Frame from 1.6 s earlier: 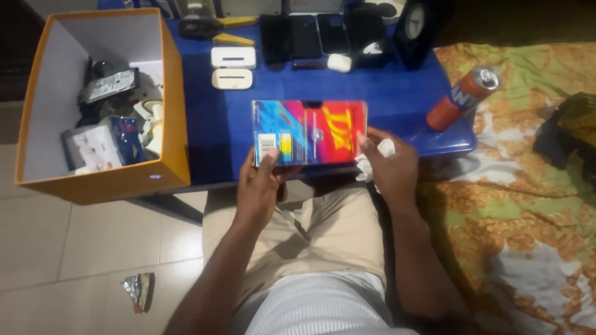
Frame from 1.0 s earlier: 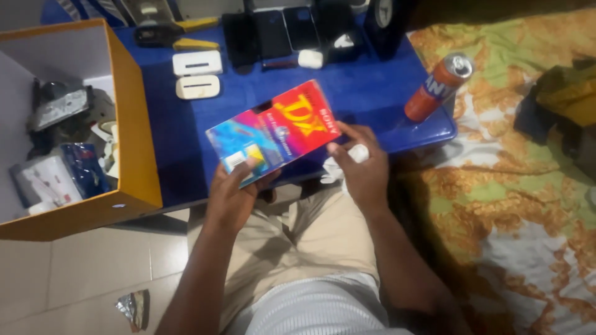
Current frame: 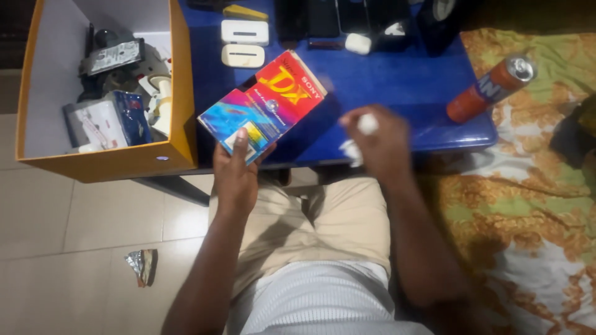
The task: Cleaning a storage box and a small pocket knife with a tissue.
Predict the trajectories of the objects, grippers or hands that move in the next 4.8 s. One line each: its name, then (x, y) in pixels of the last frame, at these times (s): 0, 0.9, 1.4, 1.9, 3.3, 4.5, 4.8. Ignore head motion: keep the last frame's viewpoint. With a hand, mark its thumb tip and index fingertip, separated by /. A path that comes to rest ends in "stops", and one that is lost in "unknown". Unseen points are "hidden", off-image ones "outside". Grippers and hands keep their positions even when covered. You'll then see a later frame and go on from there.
Sony DX videocassette box: (264, 108) (261, 100) (243, 89) (237, 90) (247, 68) (262, 81) (269, 84)
white tissue: (358, 141) (409, 76) (405, 93) (402, 110) (287, 108) (384, 84) (400, 118)
small thin paintbrush: hidden (239, 140) (210, 135) (208, 134) (221, 106) (236, 108) (241, 109)
left hand: (238, 132)/(240, 122) (242, 137)/(233, 126) (223, 136)/(213, 122) (218, 135)/(208, 121) (229, 104)/(221, 93) (246, 108)/(237, 99) (252, 108)/(242, 100)
right hand: (344, 121)/(350, 119) (408, 80)/(416, 62) (253, 159)/(248, 142) (414, 126)/(406, 109) (290, 131)/(291, 117) (374, 108)/(373, 91) (407, 140)/(398, 129)

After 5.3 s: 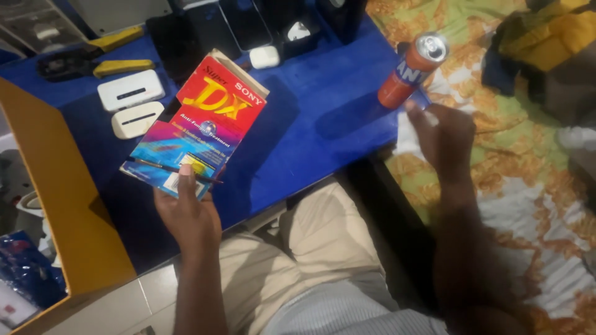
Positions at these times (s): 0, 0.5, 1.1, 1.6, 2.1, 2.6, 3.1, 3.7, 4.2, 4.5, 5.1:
Sony DX videocassette box: (198, 128) (181, 130) (163, 135) (167, 135) (172, 134) (171, 132) (174, 131) stops
white tissue: (408, 133) (385, 129) (282, 130) (273, 135) (300, 110) (332, 66) (380, 86) (380, 56) (406, 106) (404, 94) (389, 87)
orange Fanta can: (412, 71) (397, 75) (264, 75) (246, 78) stops
small thin paintbrush: (174, 170) (161, 176) (152, 185) (153, 183) (155, 180) (158, 179) (161, 177) stops
left hand: (187, 167)/(172, 155) (173, 168)/(160, 158) (158, 178)/(146, 167) (161, 178)/(150, 167) (165, 175)/(153, 166) (169, 172)/(156, 162) (171, 173)/(155, 160) stops
right hand: (411, 113)/(418, 115) (379, 105)/(398, 91) (264, 112)/(280, 87) (249, 117)/(270, 83) (304, 130)/(294, 110) (323, 98)/(318, 77) (385, 108)/(385, 95) (371, 74)/(369, 67) (414, 114)/(413, 106) (404, 110)/(403, 101) (391, 103)/(390, 88)

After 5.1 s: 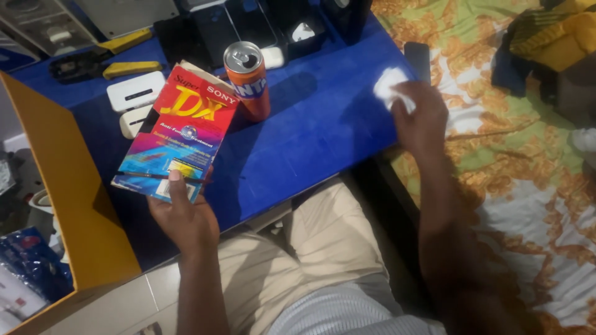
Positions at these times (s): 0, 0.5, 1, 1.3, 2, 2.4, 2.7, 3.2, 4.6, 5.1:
white tissue: (392, 87) (323, 114) (341, 132) (300, 166) (337, 124) (377, 99) (404, 99) (319, 105) (407, 72) (329, 96)
right hand: (394, 103)/(393, 89) (336, 126)/(321, 120) (355, 128)/(347, 126) (317, 178)/(301, 178) (351, 136)/(341, 126) (373, 121)/(366, 108) (412, 109)/(408, 105) (319, 122)/(310, 116) (419, 74)/(415, 72) (335, 108)/(323, 104)

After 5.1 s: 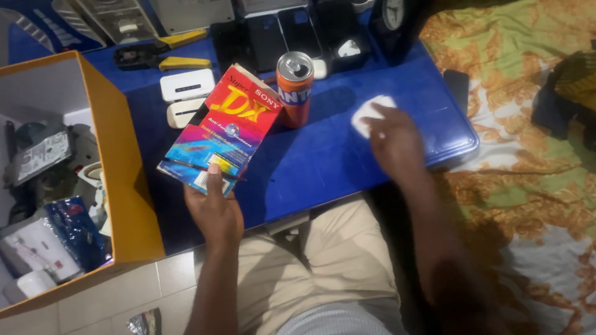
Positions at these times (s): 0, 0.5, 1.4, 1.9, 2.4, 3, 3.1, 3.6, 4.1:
Sony DX videocassette box: (223, 129) (220, 152) (390, 93) (394, 87) (394, 86) (402, 89) stops
white tissue: (372, 114) (407, 165) (429, 125) (430, 116) (429, 115) (381, 140) (378, 154) (308, 210) (294, 218)
small thin paintbrush: (203, 170) (192, 206) (351, 99) (365, 91) (365, 89) (328, 122) (321, 128) (281, 164) (272, 161)
left hand: (212, 166)/(202, 154) (201, 207)/(194, 187) (358, 106)/(329, 85) (374, 91)/(338, 80) (379, 89)/(341, 90) (370, 132)/(354, 118) (358, 147)/(346, 134) (287, 196)/(281, 186) (268, 194)/(264, 184)
right hand: (376, 126)/(364, 121) (431, 138)/(419, 143) (444, 93)/(444, 87) (445, 84)/(442, 82) (440, 84)/(441, 84) (387, 105)/(390, 106) (379, 119)/(381, 117) (296, 184)/(301, 181) (280, 184)/(287, 184)

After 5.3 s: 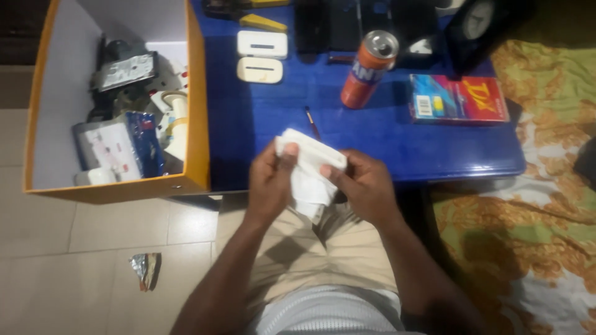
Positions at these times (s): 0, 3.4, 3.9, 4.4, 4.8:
white tissue: (310, 172) (289, 151) stops
orange Fanta can: (369, 70) hidden hidden (509, 166) (503, 169)
left hand: (296, 148)/(306, 148) (269, 127)/(281, 132) stops

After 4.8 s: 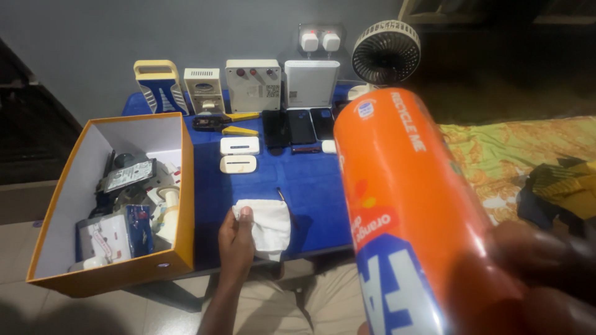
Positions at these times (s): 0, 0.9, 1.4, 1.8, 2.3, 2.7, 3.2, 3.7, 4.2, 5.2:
white tissue: (264, 226) (261, 227) (262, 227) (262, 227) (269, 234) (300, 266) (293, 267) (292, 269) (291, 274) (285, 256)
orange Fanta can: (421, 219) (410, 203) (404, 194) (402, 187) (389, 181) stops
left hand: (247, 208)/(257, 209) (243, 211)/(250, 210) (244, 212)/(250, 216) (245, 212)/(251, 218) (258, 221)/(258, 223) (297, 251)/(292, 244) (288, 255)/(286, 246) (278, 251)/(280, 251) (276, 253)/(284, 249) (268, 253)/(271, 244)

